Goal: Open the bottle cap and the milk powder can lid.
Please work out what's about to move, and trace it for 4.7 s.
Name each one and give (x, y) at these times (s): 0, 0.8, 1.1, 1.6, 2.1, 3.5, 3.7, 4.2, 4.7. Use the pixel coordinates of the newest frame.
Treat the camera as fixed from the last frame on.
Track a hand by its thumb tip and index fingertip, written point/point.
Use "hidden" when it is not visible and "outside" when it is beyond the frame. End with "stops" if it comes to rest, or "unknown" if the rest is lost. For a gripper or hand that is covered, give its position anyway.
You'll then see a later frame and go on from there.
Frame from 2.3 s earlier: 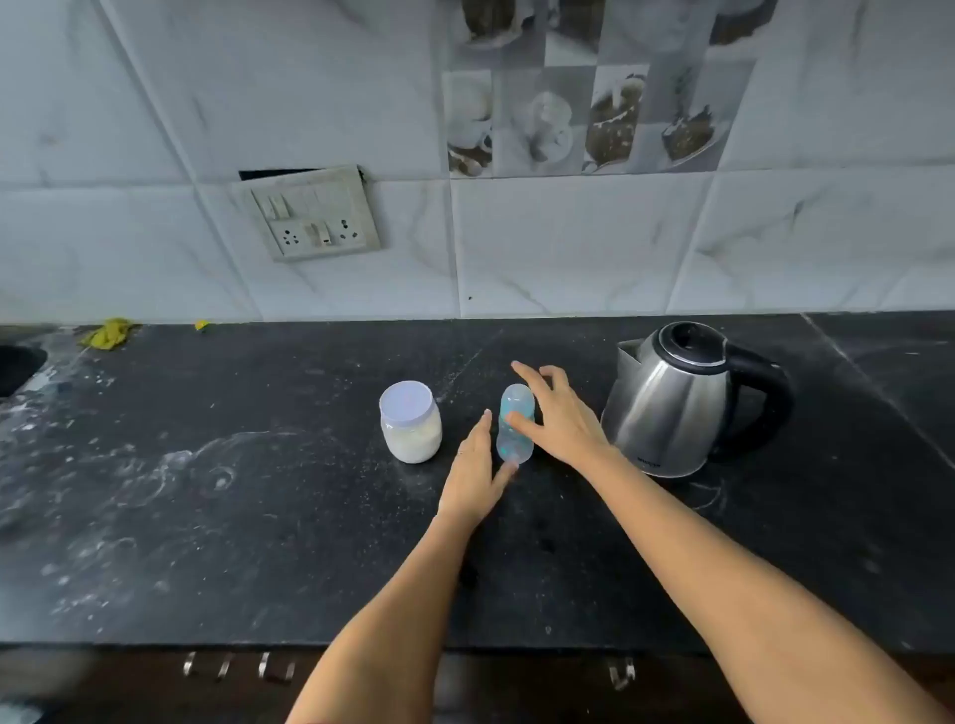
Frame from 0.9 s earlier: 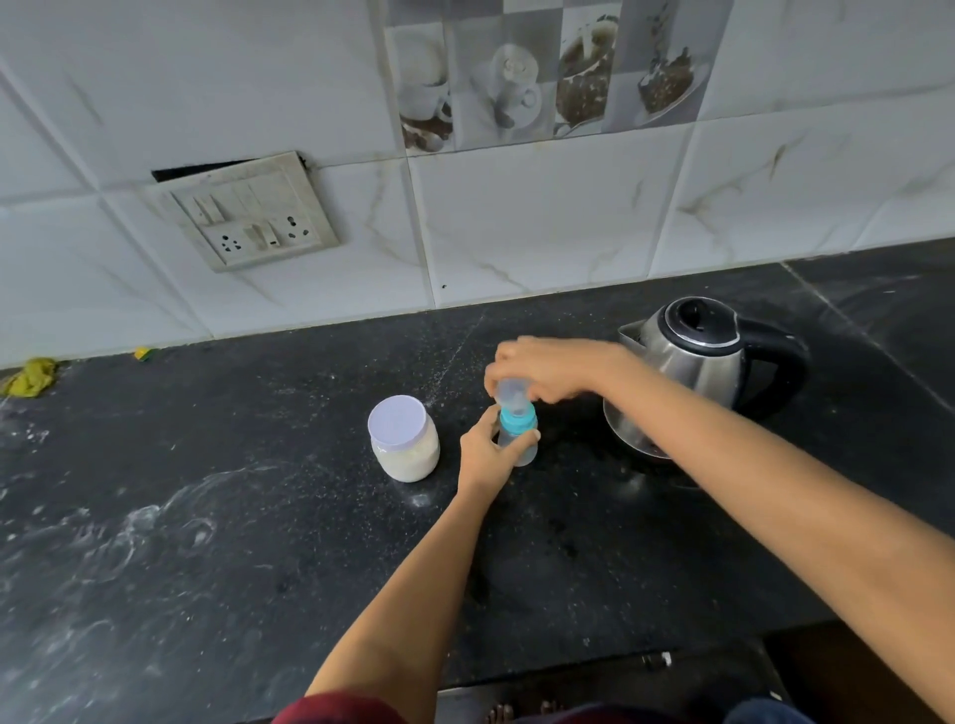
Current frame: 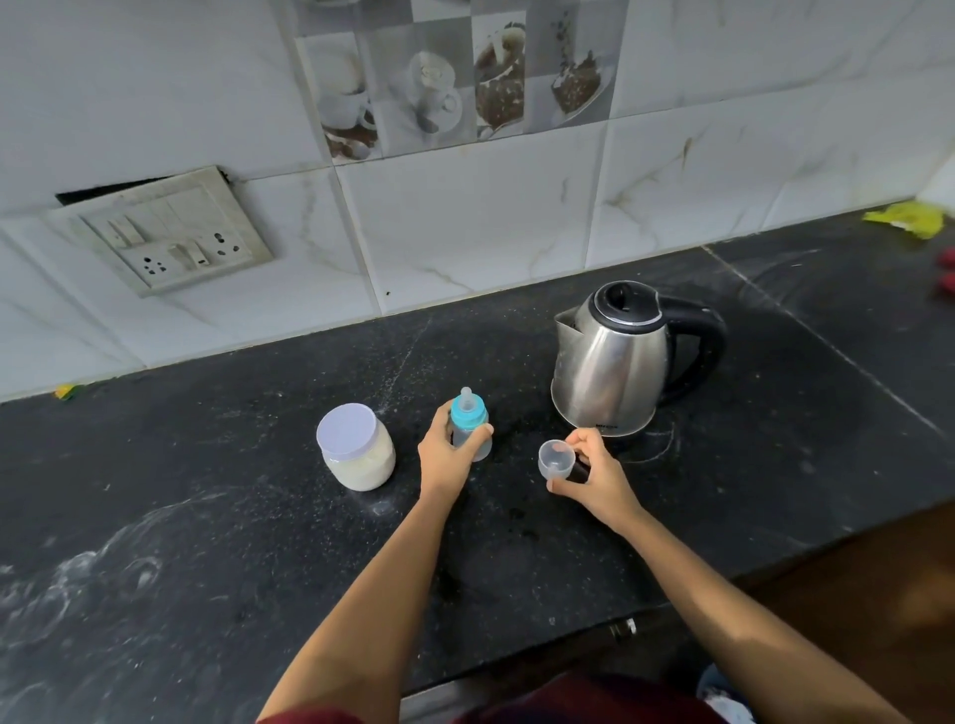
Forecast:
clear baby bottle: (473, 440) (479, 458) (470, 467) (475, 444) (476, 430) (470, 430) stops
teal bottle ring with nipple: (469, 409) (480, 404) (467, 420) (470, 400) (505, 365) hidden (555, 452) stops
left hand: (487, 427)/(461, 400) (494, 441)/(479, 417) (484, 457)/(473, 429) (492, 438)/(475, 405) (495, 437)/(473, 404) (419, 450)/(364, 436) (379, 458)/(303, 440) (383, 468)/(335, 428) (383, 467)/(340, 428)
right hand: (549, 490)/(566, 452) (456, 415)/(477, 398) (476, 433)/(466, 387) (479, 420)/(483, 376) (491, 394)/(505, 353) (444, 446)/(440, 408) (364, 441)/(369, 393) (313, 457)/(341, 396) (324, 460)/(334, 406)

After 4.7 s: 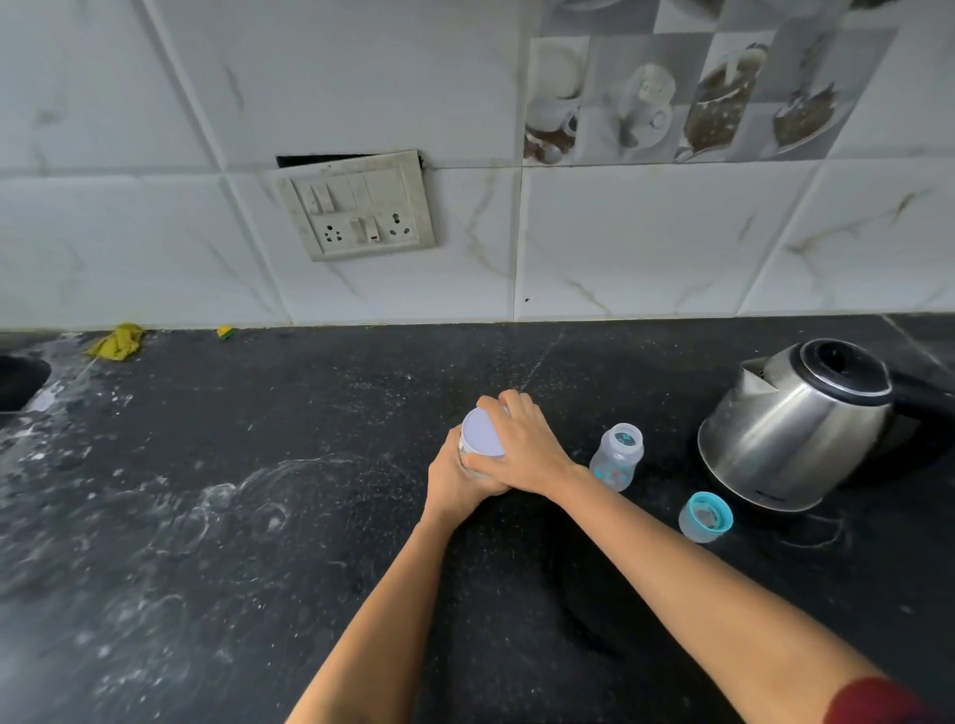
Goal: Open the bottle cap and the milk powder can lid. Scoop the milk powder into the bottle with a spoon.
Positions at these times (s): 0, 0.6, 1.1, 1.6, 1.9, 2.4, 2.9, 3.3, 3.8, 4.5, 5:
glass jar of milk powder: (479, 464) (480, 465) (481, 466) (483, 467) (496, 451) (496, 456) stops
lavender jar lid: (486, 431) (487, 433) (489, 443) (488, 442) (523, 395) (535, 545) (515, 558) stops
small pale green scoop: hidden hidden hidden hidden (493, 448) (493, 448) (493, 448) (493, 448) (476, 440) (481, 428) (481, 428)
left hand: (520, 478)/(479, 427) (525, 462)/(480, 422) (518, 487)/(496, 432) (523, 487)/(496, 430) (518, 490)/(505, 426) (509, 474)/(483, 429) stops
right hand: (464, 456)/(480, 404) (460, 442)/(489, 415) (483, 463)/(464, 438) (507, 467)/(462, 432) (517, 431)/(507, 374) (521, 589)/(539, 527) (523, 504)/(529, 489) (498, 439)/(517, 406) (484, 413)/(497, 414) (487, 408)/(492, 428) (488, 404)/(494, 417)

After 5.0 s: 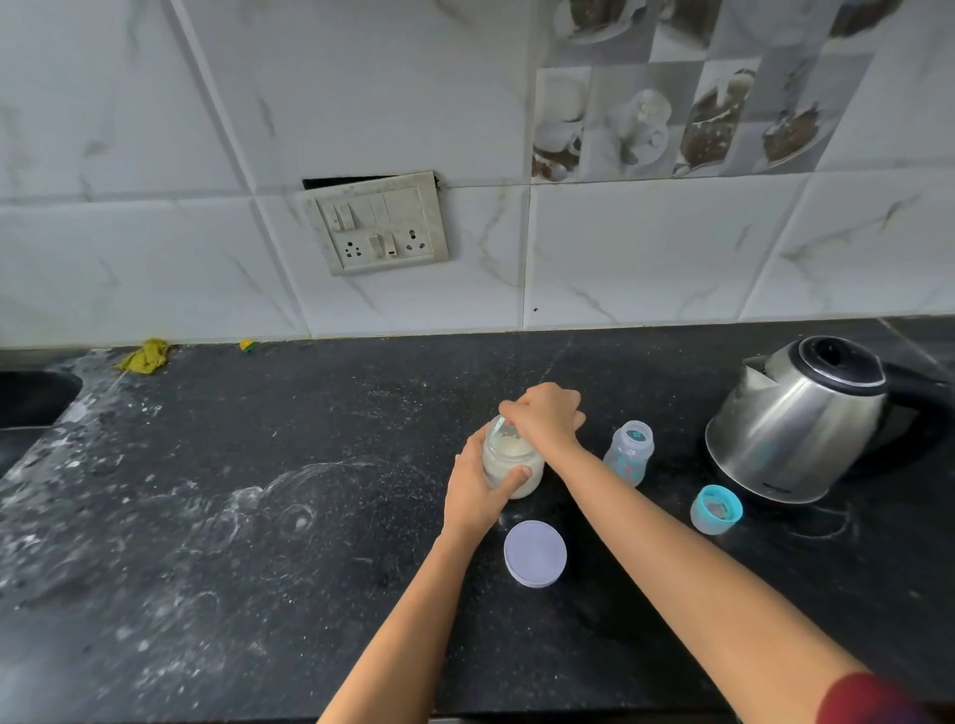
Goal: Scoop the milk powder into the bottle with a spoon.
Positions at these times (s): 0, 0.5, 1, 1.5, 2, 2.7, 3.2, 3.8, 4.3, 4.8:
small pale green scoop: (500, 425) (516, 423) (568, 405) (677, 410) (670, 424) (667, 424) (658, 428) (633, 431) stops
left hand: (530, 469)/(497, 424) (531, 470)/(499, 425) (548, 451)/(488, 402) (649, 468)/(601, 404) (652, 478)/(621, 431) (645, 471)/(627, 436) (642, 474)/(627, 433) (633, 477)/(620, 438) stops
right hand: (505, 404)/(511, 416) (543, 405)/(542, 420) (607, 400)/(599, 409) (719, 407)/(707, 415) (705, 416)/(694, 429) (700, 414)/(699, 424) (671, 412)/(671, 415) (649, 433)/(645, 432) (645, 441)/(650, 442) (651, 440)/(647, 437)

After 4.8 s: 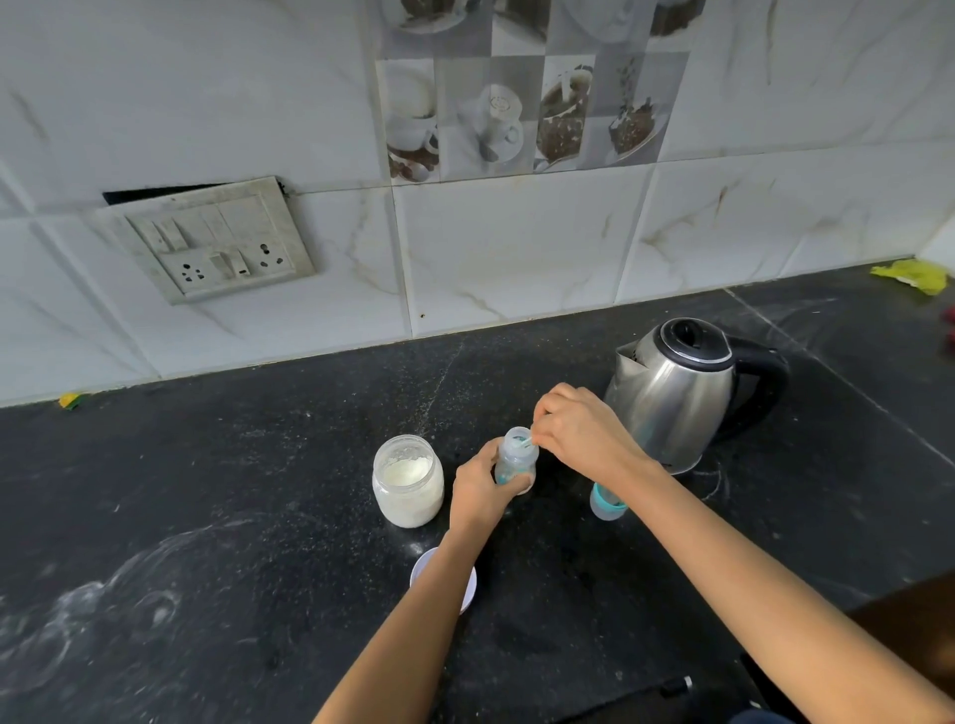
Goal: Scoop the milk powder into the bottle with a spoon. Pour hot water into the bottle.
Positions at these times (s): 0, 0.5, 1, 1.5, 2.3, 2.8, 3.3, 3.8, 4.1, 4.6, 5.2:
small pale green scoop: (527, 437) (545, 417) (500, 405) (408, 462) stops
steel kettle with black handle: (680, 394) (680, 394) (680, 394) (680, 394) (680, 394) (680, 394) (686, 397) (656, 395) (647, 401) (651, 387) (656, 368)
left hand: (530, 481)/(512, 441) (529, 482)/(513, 445) (490, 476)/(455, 441) (426, 506)/(373, 462) (459, 446)/(405, 403) (546, 457)/(493, 416) (547, 461)/(516, 438) (546, 457)/(528, 431) stops
right hand: (543, 442)/(539, 439) (572, 403)/(568, 406) (541, 392)/(538, 400) (421, 440)/(423, 439) (511, 387)/(504, 384) (715, 347)/(711, 337) (743, 377)/(754, 367) (672, 360)/(685, 338) (640, 367)/(650, 344) (623, 357)/(640, 333) (613, 344)/(624, 312)

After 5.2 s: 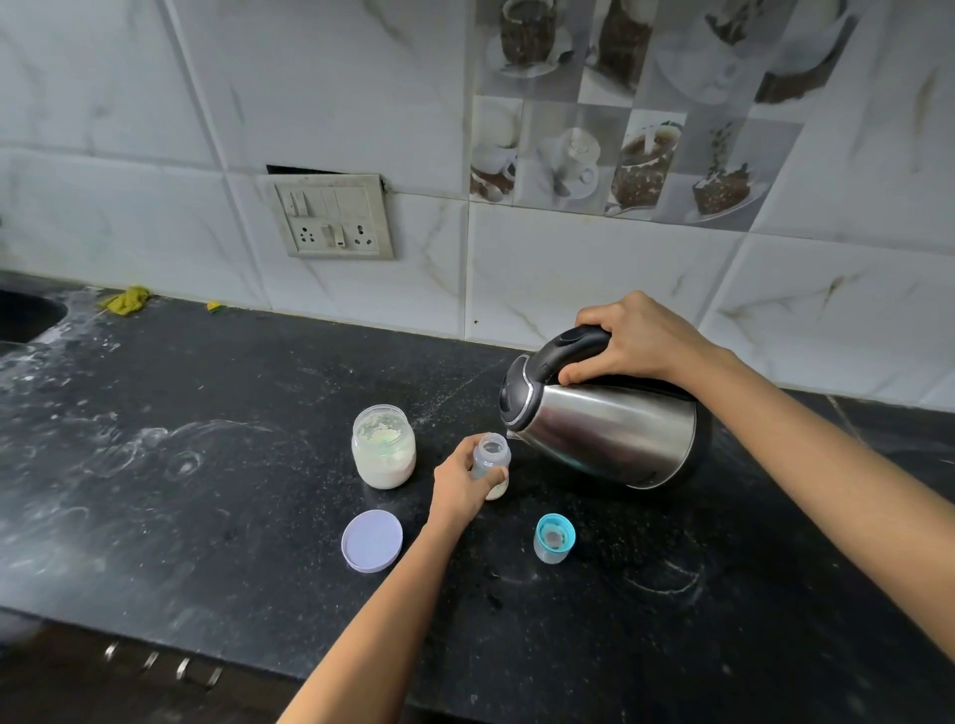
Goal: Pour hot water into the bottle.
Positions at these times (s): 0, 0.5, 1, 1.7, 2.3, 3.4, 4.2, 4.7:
steel kettle with black handle: (604, 418) (594, 415) (592, 408) (591, 401) (590, 397) (599, 390) stops
right hand: (557, 376)/(589, 353) (543, 378)/(580, 352) (535, 375)/(575, 344) (528, 372)/(564, 337) (528, 370)/(562, 335) (531, 361)/(565, 324) stops

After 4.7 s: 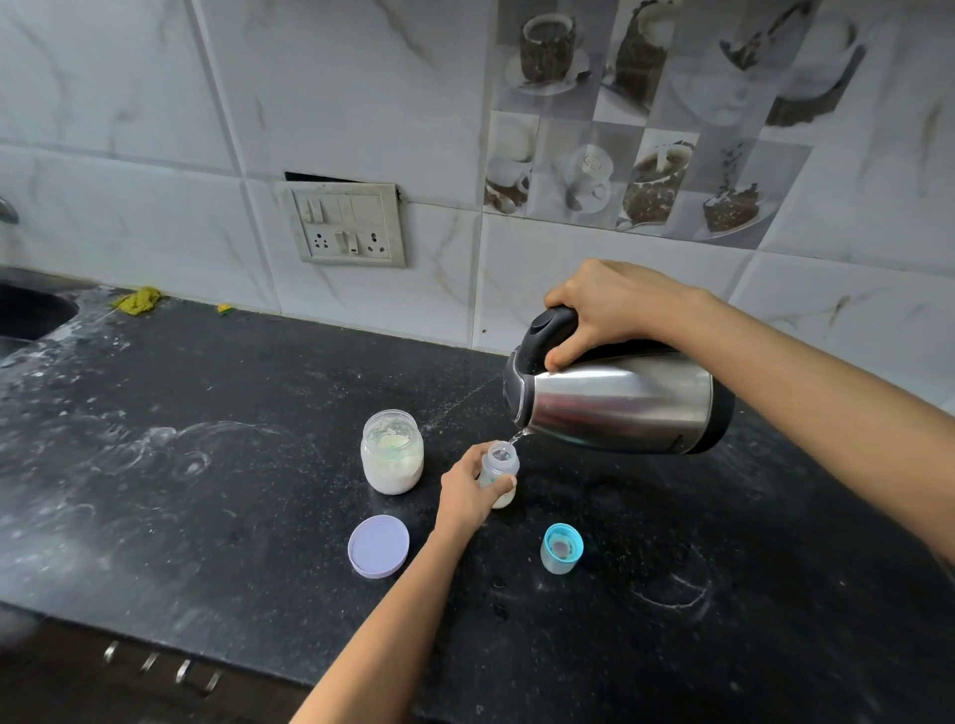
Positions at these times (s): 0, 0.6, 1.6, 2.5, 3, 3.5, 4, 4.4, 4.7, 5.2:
right hand: (547, 363)/(583, 328) (545, 364)/(579, 326) (539, 361)/(572, 322) (538, 362)/(567, 324) (535, 360)/(563, 321) stops

